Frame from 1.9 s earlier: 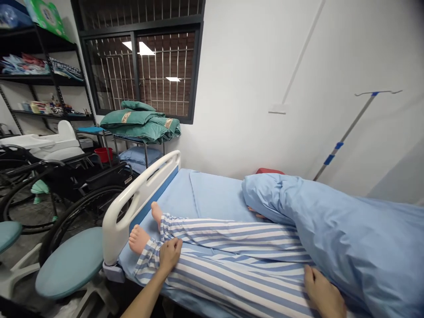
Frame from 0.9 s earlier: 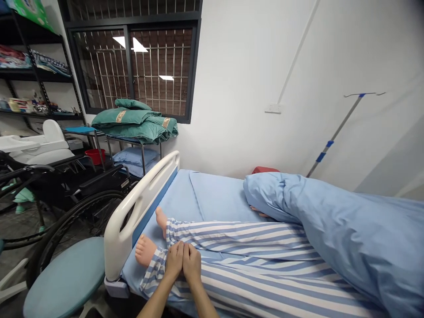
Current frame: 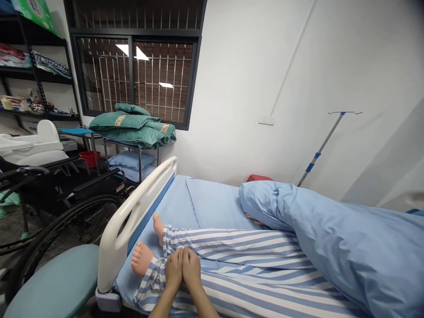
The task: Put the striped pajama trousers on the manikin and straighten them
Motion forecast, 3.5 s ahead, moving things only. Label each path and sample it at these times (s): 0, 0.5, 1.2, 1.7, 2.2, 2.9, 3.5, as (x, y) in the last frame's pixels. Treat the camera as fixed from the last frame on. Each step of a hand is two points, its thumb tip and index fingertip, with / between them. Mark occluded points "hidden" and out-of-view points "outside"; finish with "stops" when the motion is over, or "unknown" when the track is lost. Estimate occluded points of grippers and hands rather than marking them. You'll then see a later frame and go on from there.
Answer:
blue and white striped pajama trousers: (238, 274) (240, 276) (244, 275) (244, 278) stops
right hand: (185, 246)/(181, 257) (187, 251)/(182, 262) (192, 247)/(188, 259) (195, 245)/(192, 259) (196, 251)/(191, 262) (200, 250)/(196, 260) (202, 250)/(198, 262)

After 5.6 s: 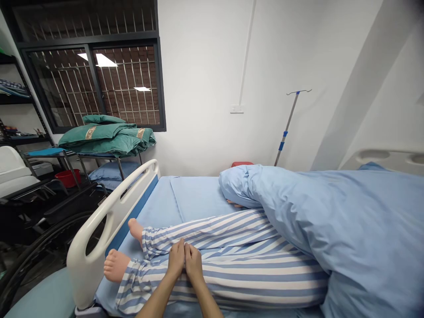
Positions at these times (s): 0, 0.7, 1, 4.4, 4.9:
left hand: (182, 238)/(186, 248) (185, 245)/(189, 248) (185, 245)/(191, 253) (206, 248)/(207, 247) (214, 232)/(217, 247)
right hand: (186, 242)/(184, 255) (188, 242)/(187, 253) (190, 239)/(188, 252) (213, 246)/(210, 258) (220, 242)/(218, 254)

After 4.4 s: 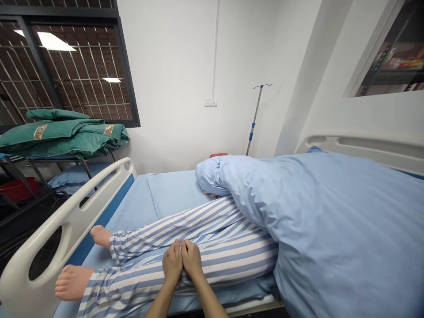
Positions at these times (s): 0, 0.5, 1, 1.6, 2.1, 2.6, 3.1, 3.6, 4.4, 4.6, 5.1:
left hand: (177, 242)/(179, 242) (182, 226)/(186, 240) (187, 240)/(190, 239) (189, 246)/(191, 240) (197, 230)/(201, 242) unknown
right hand: (183, 240)/(181, 252) (189, 234)/(188, 247) (189, 234)/(188, 245) (197, 240)/(196, 250) (204, 235)/(203, 246) (203, 234)/(202, 246) (210, 234)/(209, 245) (216, 230)/(217, 243) (219, 229)/(219, 240) (221, 231)/(221, 242) (225, 228)/(226, 240)

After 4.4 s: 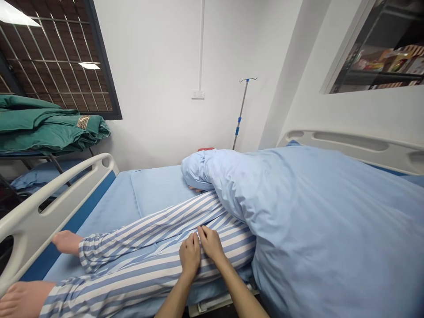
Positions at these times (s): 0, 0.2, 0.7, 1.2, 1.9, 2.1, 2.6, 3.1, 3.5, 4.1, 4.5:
left hand: (195, 234)/(199, 241) (196, 235)/(199, 240) (202, 221)/(205, 234) unknown
right hand: (200, 227)/(200, 237) (202, 229)/(202, 240) (206, 226)/(207, 237) (208, 222)/(210, 234) (213, 221)/(216, 233) (216, 220)/(217, 231) (219, 219)/(219, 230) (218, 213)/(221, 224) (223, 218)/(225, 230) (229, 218)/(225, 228) (227, 214)/(225, 225)

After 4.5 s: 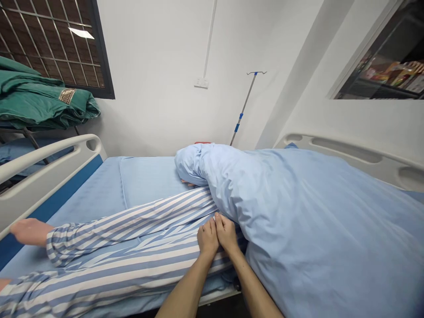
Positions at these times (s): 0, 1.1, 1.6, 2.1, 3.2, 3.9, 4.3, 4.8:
blue and white striped pajama trousers: (152, 245) (151, 251) (139, 252) (136, 251) (138, 250) (147, 247) (146, 250) (147, 253)
right hand: (219, 214)/(215, 225) (215, 219)/(216, 226) (194, 223)/(198, 231) (45, 271)/(52, 285) (68, 255)/(68, 269) (84, 253)/(84, 268) (91, 246)/(87, 260) (94, 246)/(91, 261)

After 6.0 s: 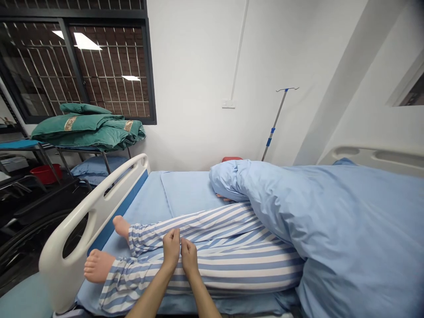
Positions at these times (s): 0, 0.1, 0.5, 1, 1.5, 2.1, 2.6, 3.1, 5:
left hand: (177, 230)/(177, 242) (179, 236)/(181, 246) (180, 241)/(184, 249) (182, 242)/(185, 252) (191, 237)/(191, 248) (199, 239)/(202, 248) (202, 242)/(204, 251) (219, 232)/(218, 243) unknown
right hand: (182, 238)/(180, 251) (184, 238)/(181, 249) (183, 238)/(182, 250) (196, 239)/(197, 251) (200, 238)/(200, 250) (204, 235)/(204, 245) (211, 239)/(214, 252) (222, 235)/(220, 246) (242, 236)/(241, 247)

